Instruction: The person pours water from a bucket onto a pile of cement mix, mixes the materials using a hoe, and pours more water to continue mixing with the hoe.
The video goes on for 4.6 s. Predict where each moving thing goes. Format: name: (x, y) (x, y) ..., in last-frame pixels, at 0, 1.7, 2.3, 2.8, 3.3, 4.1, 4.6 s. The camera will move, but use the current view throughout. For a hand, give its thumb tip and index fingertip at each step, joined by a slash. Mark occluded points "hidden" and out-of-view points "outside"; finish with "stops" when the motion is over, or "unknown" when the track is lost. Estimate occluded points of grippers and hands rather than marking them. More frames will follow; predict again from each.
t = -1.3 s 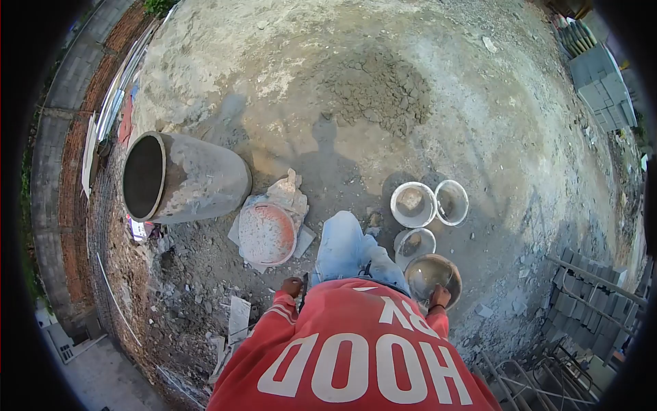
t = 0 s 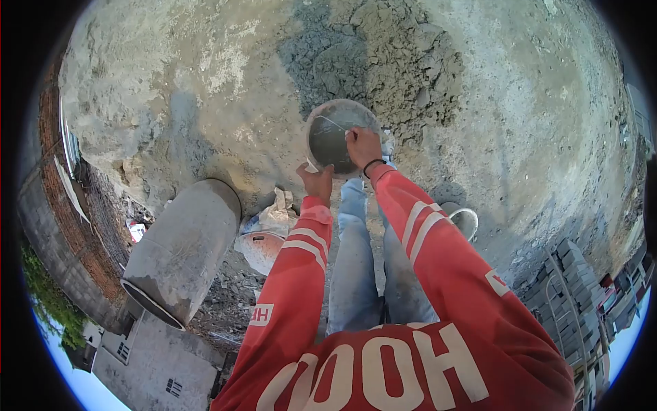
brown cement-stained bucket with wire handle: (342, 138) (239, 98) (123, 117) (91, 147) (90, 159) (89, 193) (90, 212)
hoe with wooden handle: hidden (165, 228) (165, 228) (165, 228) (169, 237) (123, 223) (146, 184)
left hand: (330, 167)/(308, 165) (203, 240)/(208, 237) (114, 229)/(118, 225) (138, 265)/(145, 256) (157, 252)/(155, 249) (104, 237)/(107, 235) (104, 191)/(111, 187)
right hand: (346, 131)/(351, 136) (234, 79)/(235, 90) (119, 102)/(116, 103) (76, 141)/(76, 142) (64, 175)/(63, 176) (87, 177)/(85, 175) (100, 203)/(97, 201)

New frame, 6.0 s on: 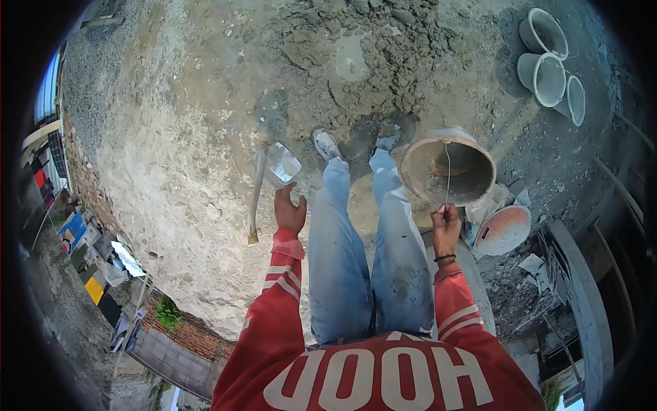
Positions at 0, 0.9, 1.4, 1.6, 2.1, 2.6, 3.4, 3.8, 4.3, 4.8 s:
brown cement-stained bucket with wire handle: (448, 169) (352, 96) (443, 115) (457, 122) stops
hoe with wooden handle: (257, 190) (257, 190) (258, 184) (261, 181) (242, 96) (343, 84) (367, 85) (278, 65) (295, 73) (358, 67)
left hand: (303, 199)/(293, 184) (341, 117)/(318, 109) (263, 200)/(262, 202) (267, 197)/(265, 200) (266, 107)/(263, 110) (355, 97)/(347, 96) (367, 98)/(362, 95) (283, 81)/(279, 76) (305, 76)/(305, 77) (376, 88)/(368, 82)
right hand: (436, 212)/(442, 217) (357, 67)/(367, 75) (453, 138)/(459, 141) (464, 139)/(471, 133) (277, 161)/(286, 147) (364, 149)/(370, 148) (332, 142)/(331, 151) (273, 148)/(281, 146) (327, 117)/(332, 111) (370, 155)/(376, 150)

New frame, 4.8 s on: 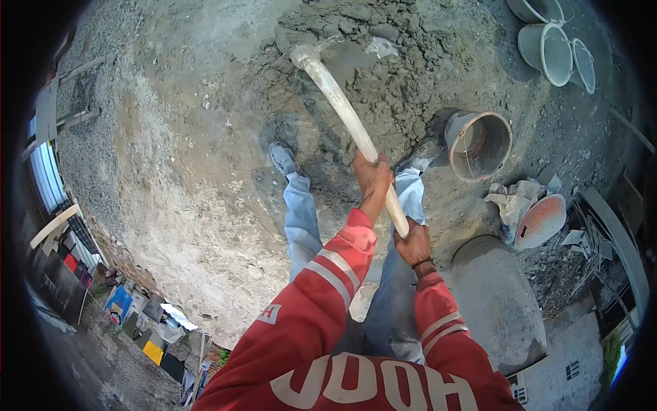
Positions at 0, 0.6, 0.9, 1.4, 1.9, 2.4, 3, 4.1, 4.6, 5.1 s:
hoe with wooden handle: (355, 128) (337, 154) (241, 151) (333, 121) (338, 54) (343, 143) (227, 90) (199, 139) (349, 146) (380, 21)
left hand: (383, 155)/(373, 149) (361, 170)/(355, 165) (281, 153)/(273, 150) (361, 135)/(353, 133) (367, 77)/(358, 73) (370, 165)/(364, 161) (252, 79)/(253, 82) (223, 121)/(224, 125) (376, 151)/(369, 151) (368, 22)/(356, 19)
right hand: (395, 229)/(400, 220) (362, 241)/(372, 235) (333, 215)/(336, 205) (371, 211)/(381, 205) (383, 158)/(386, 150) (364, 237)/(374, 235) (284, 136)/(291, 128) (276, 169)/(280, 158) (414, 230)/(421, 221) (384, 125)/(387, 119)

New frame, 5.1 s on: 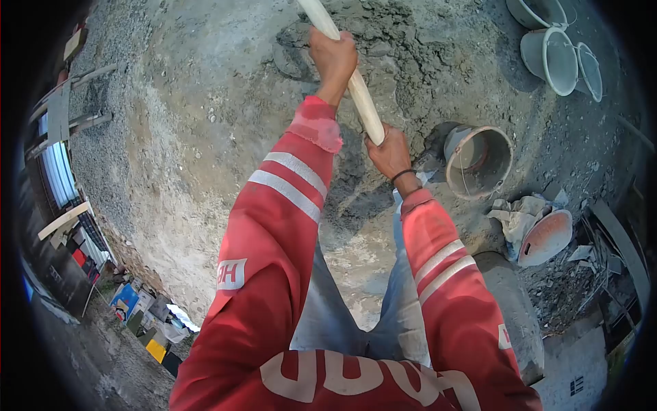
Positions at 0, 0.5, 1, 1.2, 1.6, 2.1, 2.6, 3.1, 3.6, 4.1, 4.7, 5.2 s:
hoe with wooden handle: (337, 46) (347, 156) (294, 97) (319, 136) (278, 67) (349, 127) (355, 41) (365, 149) (236, 79) (336, 155) (364, 71) (299, 173)
left hand: (347, 41)/(335, 39) (360, 175)/(352, 169) (302, 96)/(293, 95) (329, 142)/(322, 140) (314, 92)/(300, 89) (355, 135)/(345, 131) (389, 77)/(371, 60) (376, 165)/(369, 160) (257, 78)/(246, 75) (351, 170)/(342, 165) (367, 74)/(360, 73) (317, 200)/(307, 189)
right hand: (367, 146)/(371, 140) (350, 256)/(359, 253) (322, 176)/(329, 172) (337, 221)/(346, 219) (345, 193)/(348, 185) (343, 217)/(350, 217) (367, 187)/(373, 180) (351, 245)/(358, 245) (306, 166)/(310, 158) (356, 254)/(364, 251) (353, 159)/(359, 162) (328, 275)/(335, 273)

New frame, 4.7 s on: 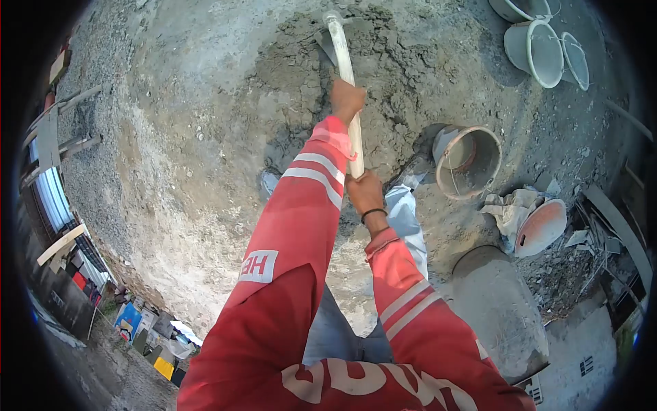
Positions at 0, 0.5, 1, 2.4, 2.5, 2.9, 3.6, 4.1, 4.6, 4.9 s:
hoe with wooden handle: (348, 84) (291, 191) (293, 177) (333, 179) (324, 181) (337, 208) (345, 202) (294, 106) (344, 175) (354, 178)
left hand: (351, 86)/(344, 85) (311, 217)/(300, 207) (305, 176)/(300, 176) (348, 173)/(347, 175) (340, 172)/(339, 175) (340, 181)/(331, 185) (353, 207)/(349, 205) (307, 104)/(303, 104) (356, 195)/(353, 193) (360, 202)/(356, 202)
right hand: (342, 175)/(349, 176) (328, 287)/(334, 285) (304, 243)/(314, 245) (324, 258)/(331, 264) (321, 268)/(333, 272) (408, 292)/(417, 285) (347, 289)/(353, 284) (333, 212)/(336, 202) (436, 225)/(453, 215) (464, 210)/(469, 201)

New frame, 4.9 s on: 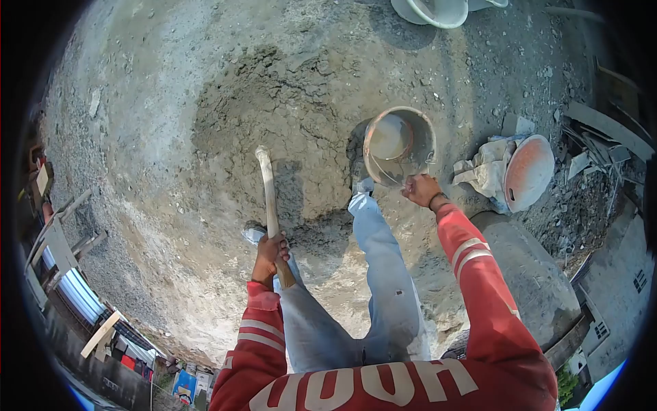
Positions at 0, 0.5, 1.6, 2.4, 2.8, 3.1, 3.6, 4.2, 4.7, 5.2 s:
brown cement-stained bucket with wire handle: (399, 147) (399, 148) (442, 195) (444, 200) stops
hoe with wooden handle: (272, 214) (271, 212) (267, 208) (269, 199) (270, 202) (270, 201) (270, 199) (269, 205) (270, 213) (272, 210)
white bucket with white-coated handle: (431, 8) (431, 8) (431, 8) (424, 1) (359, 46) stops
white bucket with thin wire handle: outside outside outside outside outside outside outside outside (428, 109) (453, 110)
right hand: (404, 197)/(409, 186) (407, 201)/(409, 170) (456, 215)/(458, 203) outside (402, 18)/(390, 29) outside/(436, 4) outside unknown

